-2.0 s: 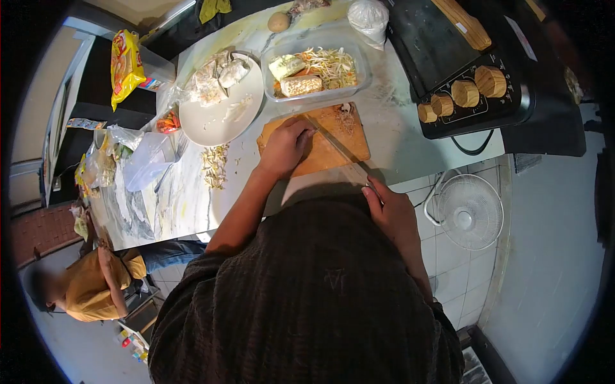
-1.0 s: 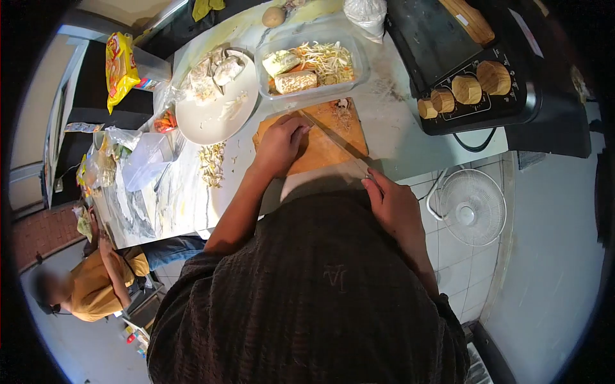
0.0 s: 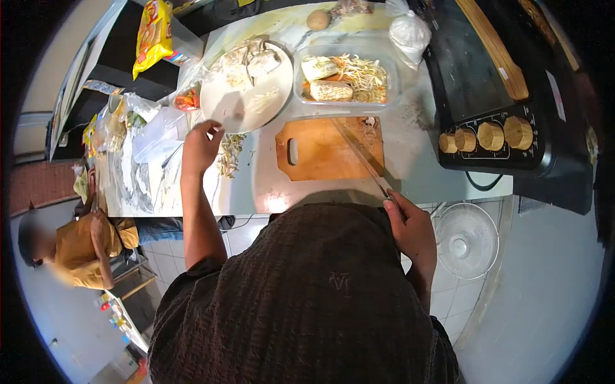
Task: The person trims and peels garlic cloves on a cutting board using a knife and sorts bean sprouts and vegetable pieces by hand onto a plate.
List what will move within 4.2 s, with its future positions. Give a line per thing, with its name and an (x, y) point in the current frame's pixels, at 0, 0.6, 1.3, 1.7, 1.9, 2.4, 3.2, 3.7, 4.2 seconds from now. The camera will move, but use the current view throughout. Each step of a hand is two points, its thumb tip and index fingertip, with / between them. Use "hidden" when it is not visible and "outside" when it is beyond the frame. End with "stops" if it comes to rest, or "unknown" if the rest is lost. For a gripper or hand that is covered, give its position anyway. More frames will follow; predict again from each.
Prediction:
large kitchen knife: (372, 174) (367, 168) (360, 169) (359, 170) (360, 170) (372, 176) (370, 182) (375, 183) (385, 187)
pale bean sprout: hidden hidden (216, 143) (224, 145) (258, 145) (323, 139) (332, 143) (330, 141) hidden
left hand: (222, 131)/(218, 127) (225, 144)/(223, 141) (213, 149)/(212, 142) (220, 149)/(221, 144) (253, 144)/(254, 142) (319, 140)/(319, 138) (329, 145)/(327, 141) (325, 142)/(324, 138) (333, 65)/(330, 52)
right hand: (388, 202)/(391, 192) (385, 195)/(388, 185) (380, 197)/(383, 187) (380, 196)/(383, 186) (382, 199)/(386, 187) (388, 205)/(391, 194) (384, 208)/(387, 197) (384, 208)/(387, 201) (394, 212)/(399, 203)

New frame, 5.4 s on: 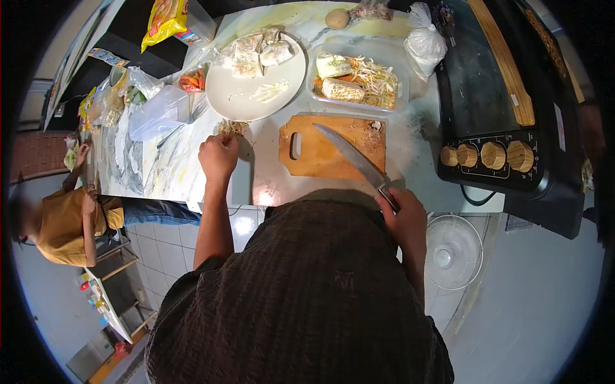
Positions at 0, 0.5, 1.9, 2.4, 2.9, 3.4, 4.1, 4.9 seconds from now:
pale bean sprout: hidden hidden (235, 129) (246, 129) (305, 145) (323, 145) stops
left hand: (233, 138)/(228, 141) (217, 131)/(214, 131) (233, 129)/(229, 129) (243, 132)/(240, 131) (304, 150)/(301, 147) (317, 154)/(317, 147) (322, 148)/(324, 144) (324, 146)/(325, 139)
right hand: (381, 199)/(388, 194) (395, 192)/(402, 181) unknown

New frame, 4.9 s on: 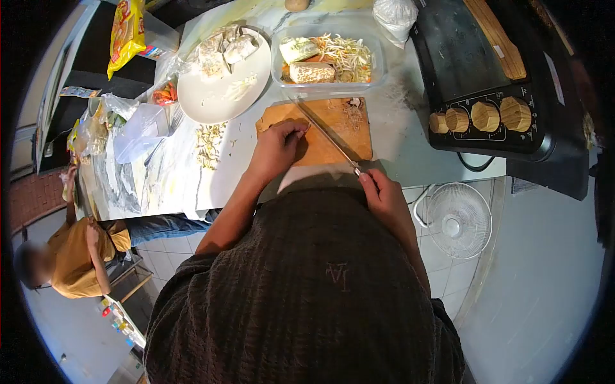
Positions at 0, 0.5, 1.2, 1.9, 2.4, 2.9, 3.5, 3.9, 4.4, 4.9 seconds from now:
large kitchen knife: (345, 156) (348, 158) (352, 161) (358, 168) (374, 168) (363, 174) (329, 180) (331, 204) (351, 205) (388, 180)
pale bean sprout: (305, 130) (305, 129) (293, 126) (281, 123) (312, 57) hidden hidden hidden hidden hidden
pale bean sprout: hidden hidden hidden hidden hidden hidden hidden hidden (176, 147) (281, 141)
left hand: (302, 133)/(303, 126) (303, 132)/(303, 126) (315, 140)/(308, 133) (276, 127)/(274, 128) (303, 65)/(303, 65) (220, 95)/(219, 95) (190, 157)/(188, 149) (199, 151)/(199, 147) (179, 150)/(181, 142) (282, 141)/(287, 145)
right hand: (364, 175)/(365, 180) (363, 175)/(365, 181) (367, 180)/(371, 187) (374, 187)/(374, 194) (388, 188)/(389, 195) (375, 200)/(378, 190) (347, 212)/(350, 200) (344, 235)/(350, 226) (362, 237)/(363, 234) (407, 205)/(406, 200)

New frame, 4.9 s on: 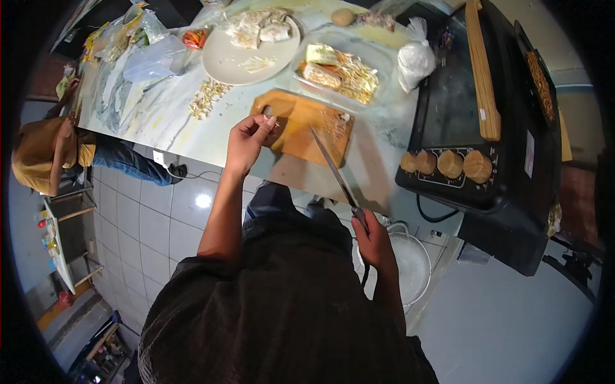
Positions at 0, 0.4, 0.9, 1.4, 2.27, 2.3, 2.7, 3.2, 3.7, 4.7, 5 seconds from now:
large kitchen knife: (346, 191) (350, 183) (337, 171) (327, 167) (318, 164) (318, 164) (318, 166) (328, 172) (336, 180) (331, 163) (329, 162)
pale bean sprout: (271, 120) (291, 113) (294, 117) (290, 119) (293, 116) (293, 116) (291, 116) (293, 111) (336, 58) hidden hidden
left hand: (272, 120)/(274, 126) (289, 116)/(289, 110) (294, 122)/(294, 115) (288, 122)/(290, 111) (289, 117)/(288, 113) (289, 117)/(288, 113) (289, 117)/(289, 113) (286, 110)/(286, 107) (334, 59)/(335, 54) (196, 88)/(195, 85) (189, 84)/(189, 85)
right hand: (355, 220)/(356, 216) (356, 211)/(357, 210) (337, 197)/(338, 195) (327, 194)/(331, 190) (323, 185)/(324, 189) (323, 185)/(324, 189) (321, 186)/(325, 188) (330, 192)/(331, 198) (338, 203)/(338, 211) (335, 185)/(337, 189) (334, 186)/(336, 190)

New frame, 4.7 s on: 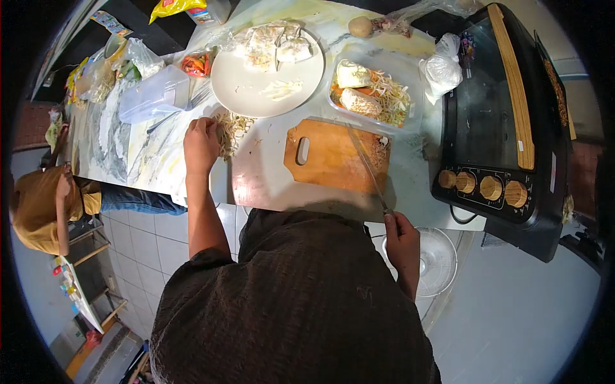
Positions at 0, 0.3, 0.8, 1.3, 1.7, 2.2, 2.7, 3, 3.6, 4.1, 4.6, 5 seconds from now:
large kitchen knife: (379, 193) (377, 192) (377, 195) (370, 200) (369, 202) (370, 202) (370, 201) (372, 201) (387, 210) (376, 199) (370, 195) (367, 197)
pale bean sprout: hidden (211, 123) (297, 128) (339, 152) (340, 152) (341, 152) (341, 152) (340, 152) hidden hidden hidden hidden
left hand: (212, 124)/(210, 121) (206, 123)/(206, 123) (286, 133)/(289, 125) (337, 154)/(338, 151) (337, 155)/(337, 152) (336, 153)/(338, 151) (336, 153)/(337, 150) (335, 154)/(336, 151) (384, 88)/(394, 69) (227, 113)/(224, 104) (225, 128)/(219, 125) (218, 123)/(217, 123)
right hand: (388, 216)/(387, 216) (387, 217)/(386, 217) (385, 220)/(387, 220) (381, 225)/(380, 224) (380, 225)/(379, 226) (381, 226)/(379, 226) (381, 224)/(379, 224) (383, 225)/(382, 224) (396, 233)/(392, 235) (388, 222)/(387, 222) (385, 219)/(384, 217) (381, 221)/(380, 222)

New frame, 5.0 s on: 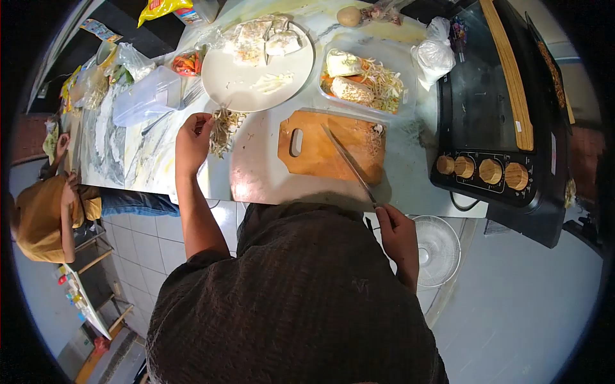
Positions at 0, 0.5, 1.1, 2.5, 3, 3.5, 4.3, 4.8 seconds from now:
large kitchen knife: (364, 186) (363, 189) (367, 187) (380, 191) (373, 190) (374, 190) (391, 196) (379, 187)
pale bean sprout: hidden hidden (214, 125) (339, 137) (340, 141) (340, 140) hidden hidden
left hand: (210, 120)/(210, 120) (213, 127)/(207, 113) (213, 128)/(206, 115) (338, 139)/(336, 131) (338, 142)/(333, 133) (337, 140)/(333, 131) (377, 72)/(379, 60) (212, 103)/(207, 97)
right hand: (379, 209)/(379, 211) (376, 212)/(377, 209) (381, 212)/(381, 208) (390, 215)/(390, 212) (385, 215)/(385, 214) (386, 214)/(386, 213) (401, 220)/(396, 220) (392, 213)/(391, 209)

